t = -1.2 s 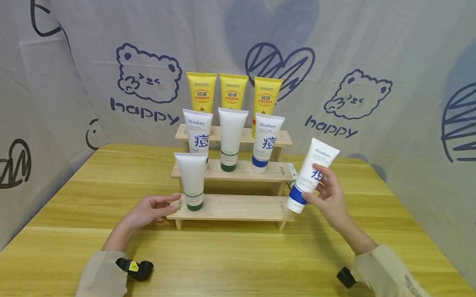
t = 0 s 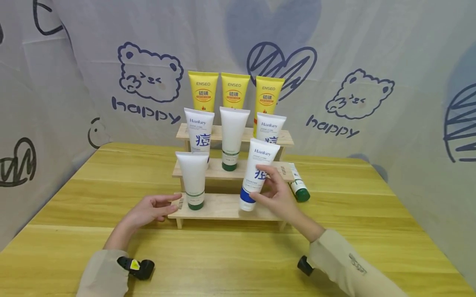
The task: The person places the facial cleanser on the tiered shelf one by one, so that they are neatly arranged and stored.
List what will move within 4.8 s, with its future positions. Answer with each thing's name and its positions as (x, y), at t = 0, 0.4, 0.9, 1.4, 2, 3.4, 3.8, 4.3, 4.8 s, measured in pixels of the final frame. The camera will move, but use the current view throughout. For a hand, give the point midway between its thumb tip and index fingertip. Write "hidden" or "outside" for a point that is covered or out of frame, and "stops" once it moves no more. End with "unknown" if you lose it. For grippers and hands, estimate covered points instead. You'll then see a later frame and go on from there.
white Hankey tube with blue band: (257, 173) (245, 173) (235, 176) (228, 180) stops
right hand: (252, 178) (240, 179) (230, 184) (225, 187) (228, 191) (263, 198) (275, 196) (289, 192) (296, 188)

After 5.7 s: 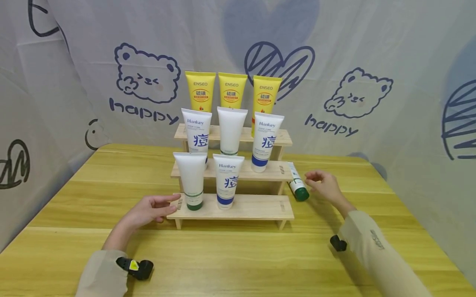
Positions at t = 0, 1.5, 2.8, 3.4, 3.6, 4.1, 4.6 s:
white tube with green cap and green cross: (296, 181) (296, 183) (310, 174) (317, 171) (316, 170) (311, 168) (295, 169)
right hand: (301, 177) (291, 179) (303, 175) (306, 173) (305, 172) (305, 169) (288, 173)

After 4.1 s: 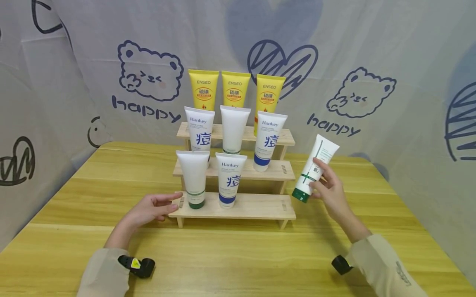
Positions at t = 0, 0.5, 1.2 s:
white tube with green cap and green cross: (315, 168) (298, 169) (276, 175)
right hand: (307, 170) (290, 173) (268, 181)

